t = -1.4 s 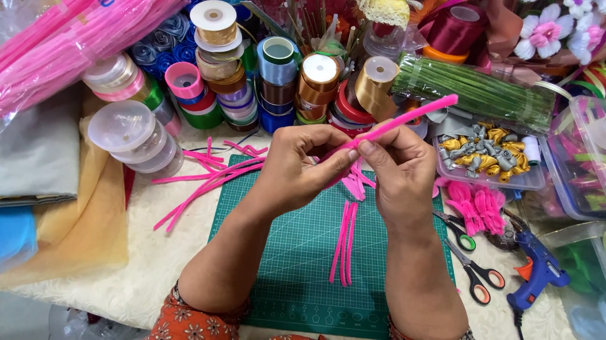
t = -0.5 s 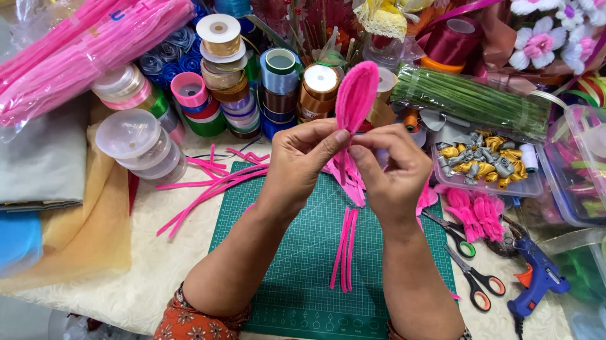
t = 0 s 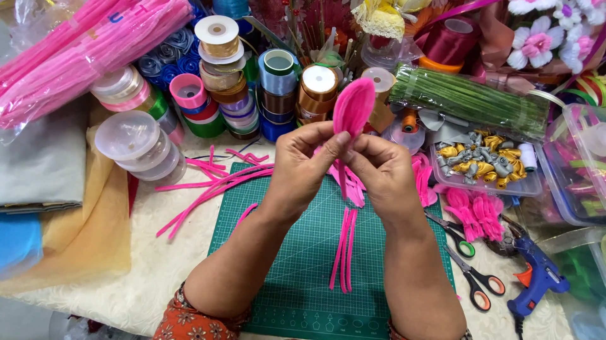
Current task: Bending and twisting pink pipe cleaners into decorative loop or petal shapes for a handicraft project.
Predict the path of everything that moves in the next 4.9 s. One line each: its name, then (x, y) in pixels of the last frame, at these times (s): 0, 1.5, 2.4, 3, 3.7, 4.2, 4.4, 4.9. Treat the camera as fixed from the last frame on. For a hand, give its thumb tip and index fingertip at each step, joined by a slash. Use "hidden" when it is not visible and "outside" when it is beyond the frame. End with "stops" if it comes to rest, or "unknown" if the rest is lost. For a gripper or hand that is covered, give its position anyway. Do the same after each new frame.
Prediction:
pink pipe cleaner petal: (353, 111) (376, 148) (382, 139) (391, 141) (352, 161) (346, 178) (346, 181) (365, 151)
left hand: (350, 132)/(355, 125) (358, 163)/(366, 158) (383, 159)/(380, 125) (370, 162)/(375, 148) (353, 153)/(357, 155) (362, 178)/(363, 182) (364, 181)/(364, 186) (364, 155)/(370, 149)
right hand: (336, 151)/(334, 156) (385, 135)/(388, 131) (393, 132)/(394, 135) (412, 121)/(417, 126) (358, 157)/(364, 140) (356, 181)/(361, 171) (357, 185)/(363, 176) (377, 137)/(376, 138)

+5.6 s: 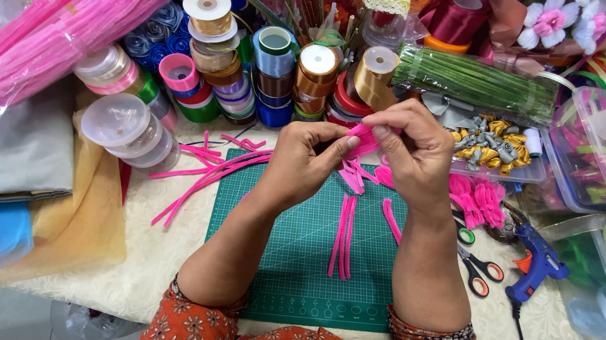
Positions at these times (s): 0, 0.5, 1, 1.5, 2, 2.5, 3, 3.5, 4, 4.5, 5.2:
pink pipe cleaner petal: (364, 140) (363, 147) (363, 148) (391, 116) (388, 118) (377, 122) (371, 127) (366, 122) (308, 79) (288, 91) (342, 149)
left hand: (354, 137)/(366, 136) (351, 137)/(361, 136) (346, 144)/(353, 137) (367, 140)/(368, 123) (363, 136)/(367, 134) (357, 138)/(358, 142) (350, 139)/(352, 145) (350, 134)/(347, 142) (319, 105)/(328, 102) (257, 87)/(230, 41) (134, 127)/(141, 92)
right hand: (370, 123)/(361, 120) (365, 132)/(351, 134) (366, 130)/(355, 136) (381, 115)/(378, 123) (357, 117)/(364, 119) (359, 107)/(365, 116) (369, 103)/(375, 110) (385, 103)/(388, 107) (322, 130)/(325, 130) (343, 139)/(342, 130) (373, 174)/(372, 166)

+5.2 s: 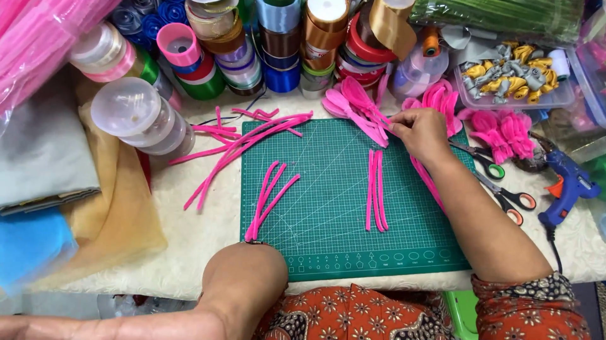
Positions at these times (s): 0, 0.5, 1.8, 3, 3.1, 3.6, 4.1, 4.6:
pink pipe cleaner: (381, 190) (381, 190) (357, 177) (340, 60) (335, 61) (327, 59) (363, 114) (400, 114)
pink pipe cleaner: (375, 190) (375, 190) (352, 180) (371, 186) stops
pink pipe cleaner: (369, 190) (369, 190) (348, 182) (367, 189) stops
left hand: (180, 104)/(176, 64) (226, 121)/(219, 103) (252, 142)/(155, 68) (320, 31)/(305, 21) (310, 33)/(296, 22) (301, 30)/(288, 17) (361, 84)/(361, 61) (382, 109)/(398, 90)
right hand: (392, 127)/(390, 119) (377, 179)/(393, 184) (355, 173)/(357, 174) (381, 128)/(385, 94) (376, 131)/(380, 100) (379, 125)/(375, 122) (405, 111)/(408, 95) (420, 90)/(422, 58)

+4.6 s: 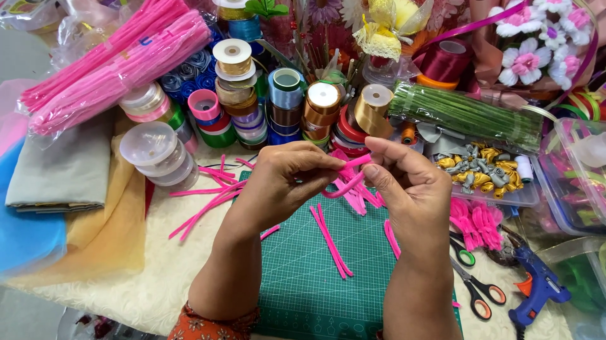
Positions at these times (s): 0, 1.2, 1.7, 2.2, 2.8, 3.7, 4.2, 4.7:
pink pipe cleaner: (343, 179) (371, 161) (364, 162) (362, 163) (365, 163) (362, 164) (363, 164) (312, 143)
left hand: (334, 174)/(347, 162) (354, 173)/(357, 149) (355, 180)/(353, 145) (350, 177)/(350, 144) (347, 173)/(342, 158) (350, 174)/(354, 149) (348, 171)/(353, 154) (315, 139)/(332, 140)
right hand: (365, 165)/(371, 142) (406, 154)/(403, 154) (400, 153)/(396, 150) (396, 156)/(392, 154) (402, 156)/(400, 156) (397, 160)/(394, 159) (400, 158)/(396, 158) (346, 171)/(347, 173)

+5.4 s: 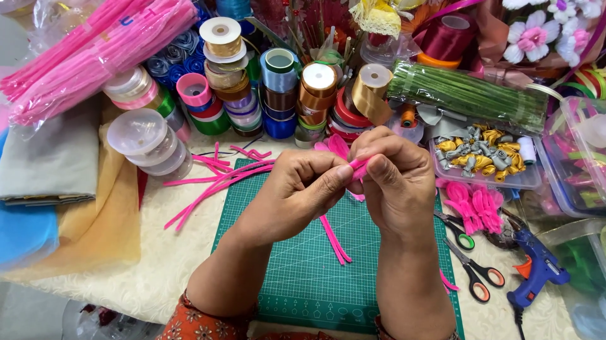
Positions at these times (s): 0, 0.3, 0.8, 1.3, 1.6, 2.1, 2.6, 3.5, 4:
pink pipe cleaner: (356, 168) (356, 167) (331, 138) (294, 118) (294, 112) (269, 107) (289, 119) (195, 106) (276, 123)
pink pipe cleaner: (333, 237) (333, 237) (333, 237) (330, 211) (319, 205) (298, 184) (332, 128) (270, 123) (309, 159)
left hand: (351, 169)/(357, 195) (350, 169)/(357, 192) (327, 140)/(344, 138) (299, 130)/(315, 131) (294, 125)/(302, 136) (281, 112)/(287, 126) (333, 137)/(300, 131) (247, 92)/(213, 104) (314, 136)/(290, 137)
right hand: (373, 157)/(360, 155) (374, 153)/(362, 156) (318, 191)/(326, 181) (326, 190)/(324, 194) (329, 168)/(326, 163) (304, 188)/(307, 192) (335, 139)/(337, 148) (328, 166)/(327, 167) (356, 149)/(356, 141)

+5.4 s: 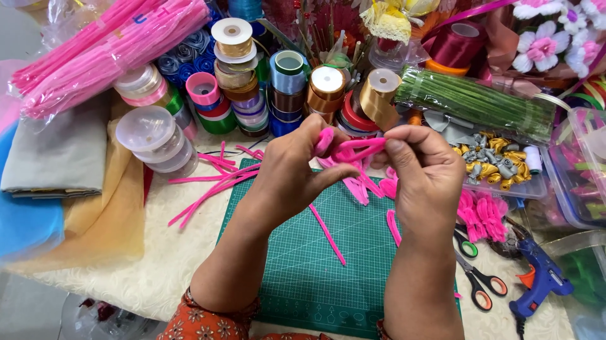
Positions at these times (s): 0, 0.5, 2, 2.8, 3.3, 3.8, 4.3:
pink pipe cleaner: (324, 143) (320, 161) (304, 158) (260, 121) (315, 141) (325, 130) hidden
pink pipe cleaner: (358, 149) (381, 139) (377, 145) (325, 135) (350, 167) (399, 158) (408, 156)
left hand: (353, 167)/(327, 153) (364, 155)/(333, 160) (347, 151)/(320, 158) (324, 122)/(277, 126) (353, 167)/(317, 157) (322, 123)/(334, 159) (382, 179)/(382, 172)
right hand: (391, 139)/(388, 135) (419, 133)/(415, 130) (419, 140)/(412, 140) (341, 159)/(341, 152) (353, 164)/(352, 149) (441, 138)/(435, 134) (452, 137)/(449, 136)

